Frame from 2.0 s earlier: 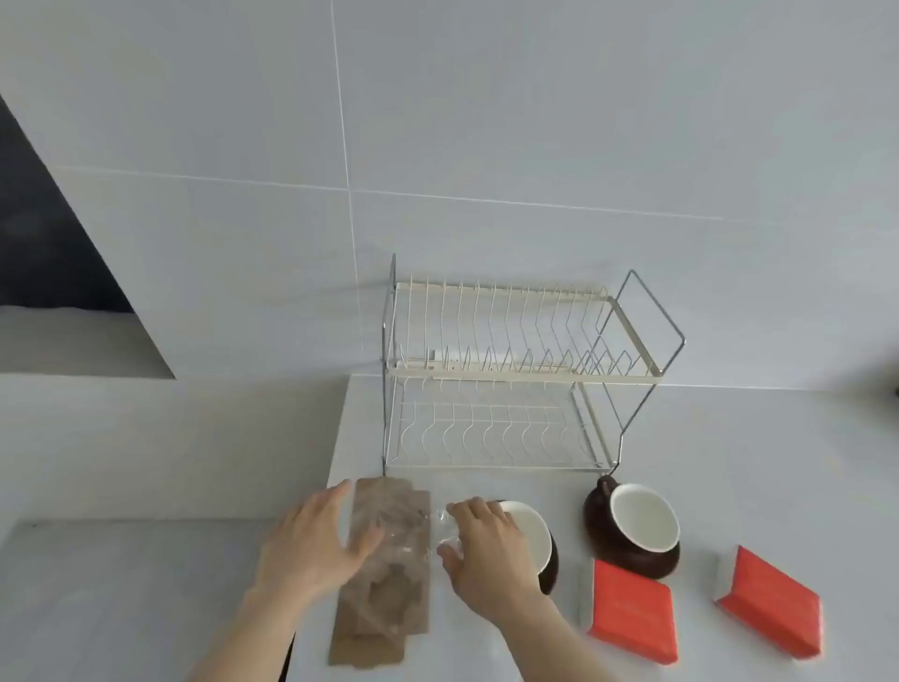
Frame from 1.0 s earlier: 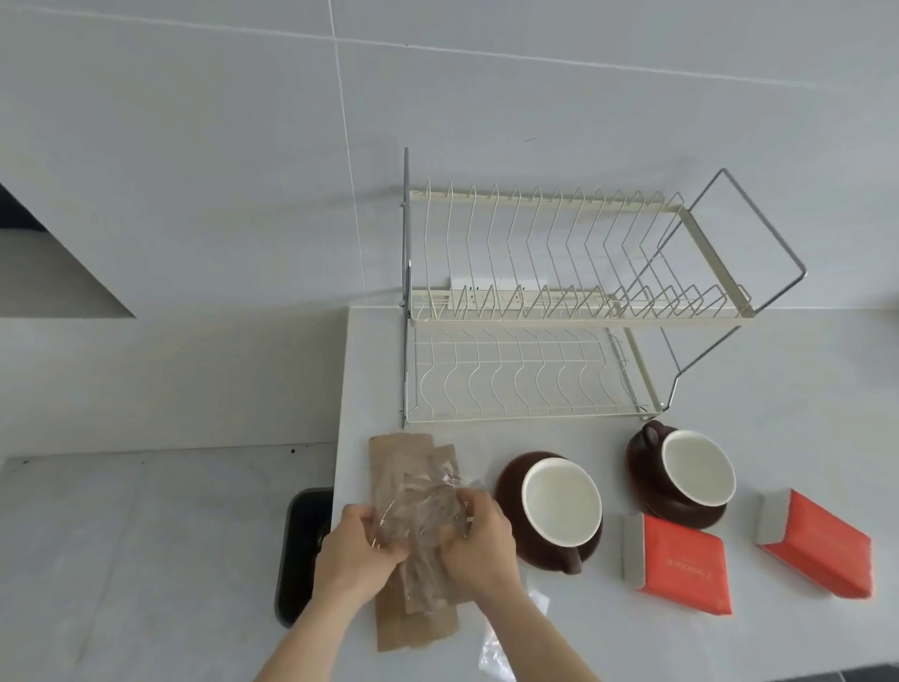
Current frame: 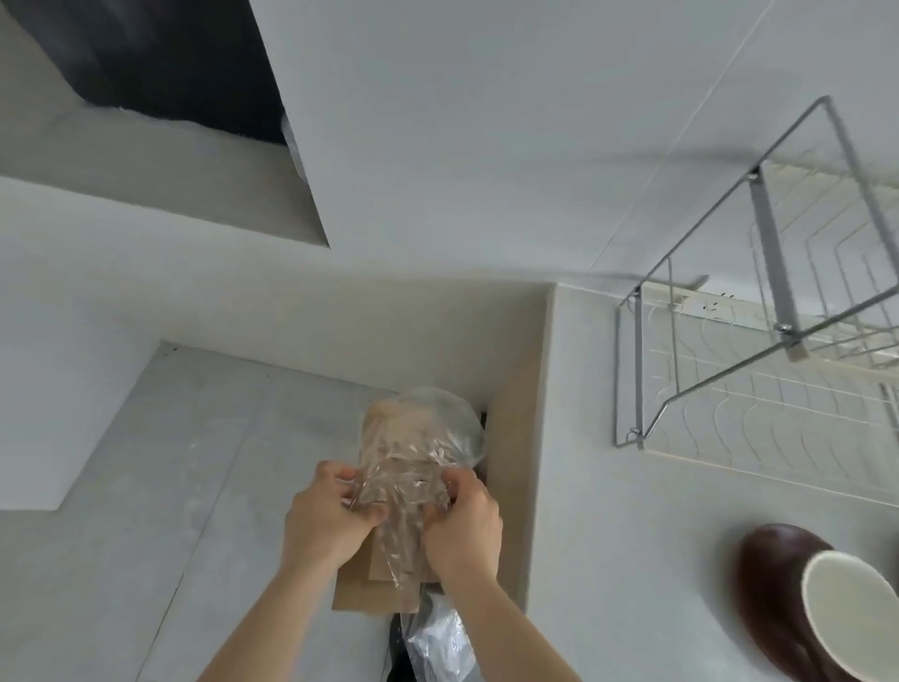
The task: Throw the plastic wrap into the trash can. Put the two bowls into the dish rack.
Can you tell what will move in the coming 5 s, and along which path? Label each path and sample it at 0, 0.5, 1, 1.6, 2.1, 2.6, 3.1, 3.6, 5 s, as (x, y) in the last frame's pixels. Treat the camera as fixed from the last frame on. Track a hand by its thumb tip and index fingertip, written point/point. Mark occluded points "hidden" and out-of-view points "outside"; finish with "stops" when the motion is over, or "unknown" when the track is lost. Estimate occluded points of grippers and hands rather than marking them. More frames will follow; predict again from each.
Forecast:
clear plastic wrap with brown cardboard: (406, 499) (422, 533) (440, 518) (439, 506) (441, 509) (435, 519) (435, 519) (435, 519) hidden
left hand: (391, 507)/(358, 477) (405, 525)/(387, 508) (424, 543)/(419, 522) (419, 523)/(416, 495) (414, 543)/(418, 525) (402, 519)/(407, 487) (395, 482)/(386, 437) (597, 504)/(572, 425) (846, 618)/(780, 602)
right hand: (431, 512)/(436, 472) (433, 531)/(441, 507) (440, 523)/(447, 503) (430, 525)/(432, 514) (425, 556)/(423, 532) (429, 525)/(442, 498) (432, 502)/(451, 453) (653, 535)/(677, 475) outside

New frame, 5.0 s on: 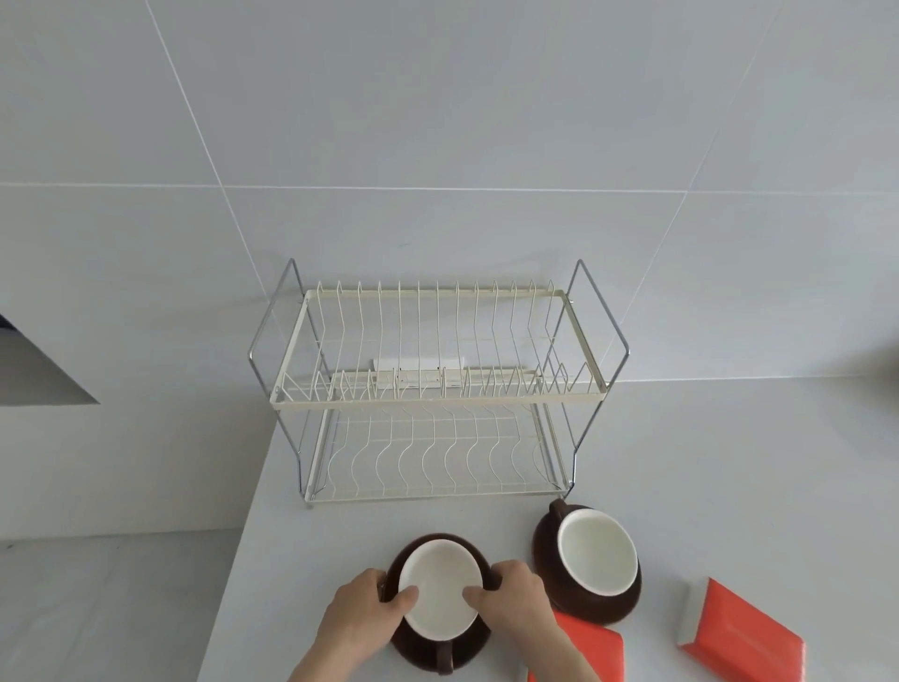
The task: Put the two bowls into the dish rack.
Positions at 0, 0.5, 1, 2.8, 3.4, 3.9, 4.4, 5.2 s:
brown and white cup with saucer: (440, 598) (435, 545) (407, 451) (376, 390) stops
left hand: (418, 590)/(398, 597) (412, 534)/(395, 533) (378, 436)/(370, 449) unknown
right hand: (468, 593)/(482, 601) (472, 540)/(496, 550) (438, 441)/(451, 455) (402, 387)/(415, 396) unknown

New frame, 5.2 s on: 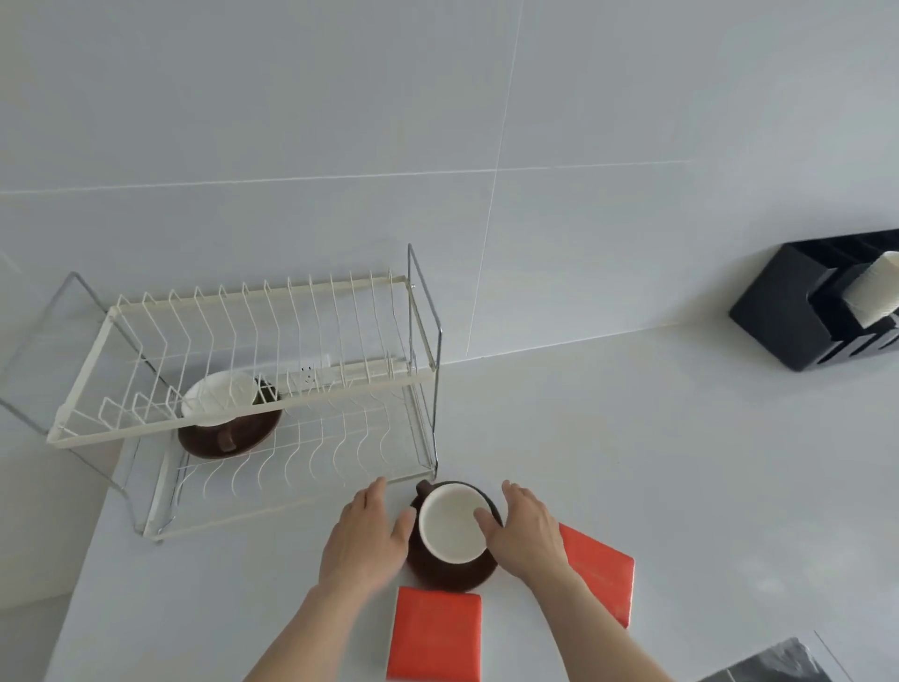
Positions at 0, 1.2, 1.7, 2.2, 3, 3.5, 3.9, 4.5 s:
brown and white cup with saucer: (454, 532) (427, 519) (357, 478) (343, 425) (342, 387) stops
left hand: (408, 505)/(381, 473) (397, 506)/(387, 527) (318, 464)/(319, 484) (306, 413)/(306, 429) (316, 381)/(315, 403) (315, 386)/(308, 405) (317, 392)/(294, 363) (320, 380)/(302, 351)
right hand: (481, 507)/(506, 484) (462, 506)/(478, 516) (390, 468)/(406, 477) (361, 402)/(376, 418) (369, 373)/(378, 382) (370, 373)/(371, 381) (359, 356)/(380, 353) (355, 359)/(371, 349)

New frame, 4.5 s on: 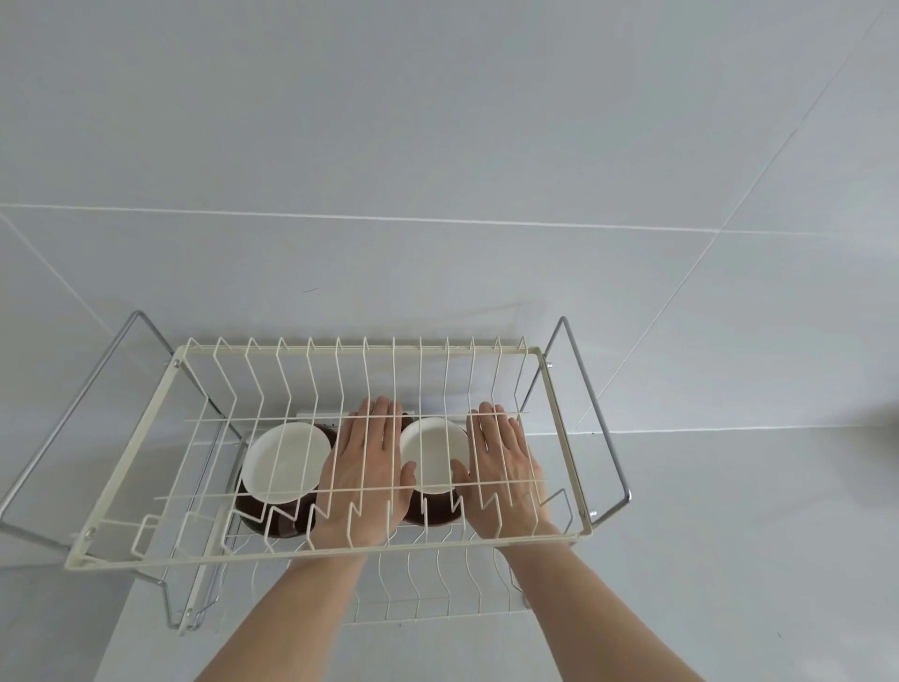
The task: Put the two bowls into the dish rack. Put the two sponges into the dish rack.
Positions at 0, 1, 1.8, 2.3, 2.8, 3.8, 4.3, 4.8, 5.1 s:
red and white sponge: outside outside outside outside outside (568, 568) (529, 443) (356, 379) (279, 369)
red and white sponge: outside outside outside outside outside (845, 631) (866, 526) (668, 426) (521, 390)
left hand: (408, 461)/(390, 415) (382, 634)/(354, 547) outside outside outside outside/(705, 607) outside/(694, 439) (405, 571)/(384, 324) (265, 499)/(261, 307)
right hand: (458, 447)/(473, 423) (458, 646)/(491, 574) outside outside outside outside/(876, 564) outside (690, 499)/(697, 386) (528, 454)/(539, 337)

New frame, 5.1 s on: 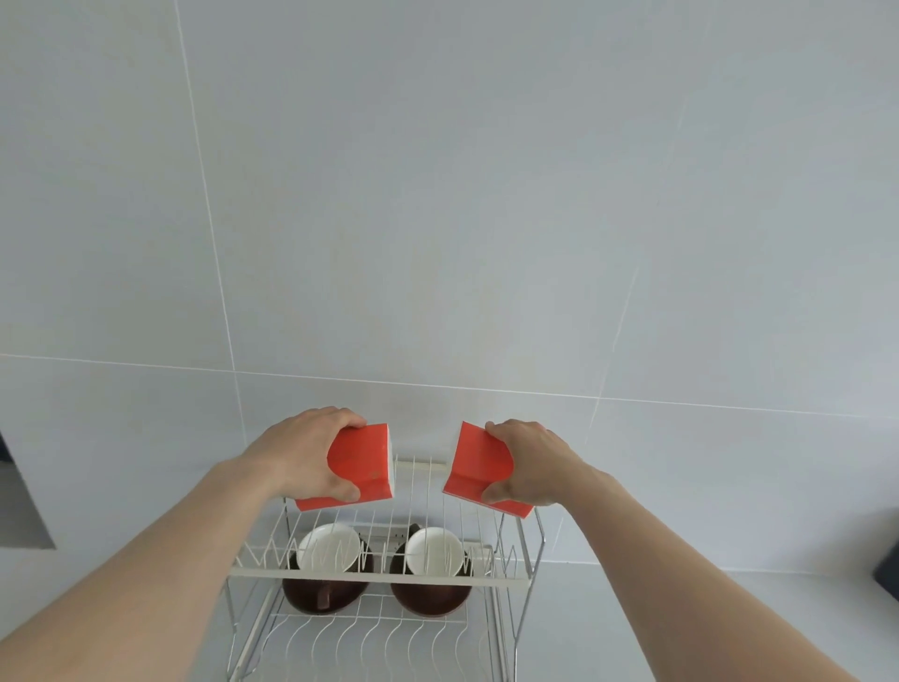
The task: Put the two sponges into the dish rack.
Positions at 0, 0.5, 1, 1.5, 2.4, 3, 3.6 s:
red and white sponge: (353, 464) (335, 477) (344, 493) (343, 496) (343, 508) stops
red and white sponge: (480, 467) (436, 469) (436, 481) (431, 488) (434, 497) stops
left hand: (364, 496)/(367, 419) (339, 500)/(346, 435) (345, 513)/(354, 451) (345, 516)/(356, 453) (344, 522)/(355, 470) (345, 521)/(355, 470) (347, 516)/(352, 461)
right hand: (481, 494)/(489, 442) (443, 501)/(454, 453) (445, 516)/(453, 469) (444, 527)/(449, 484) (451, 530)/(451, 491) (451, 531)/(450, 484) (439, 522)/(452, 472)

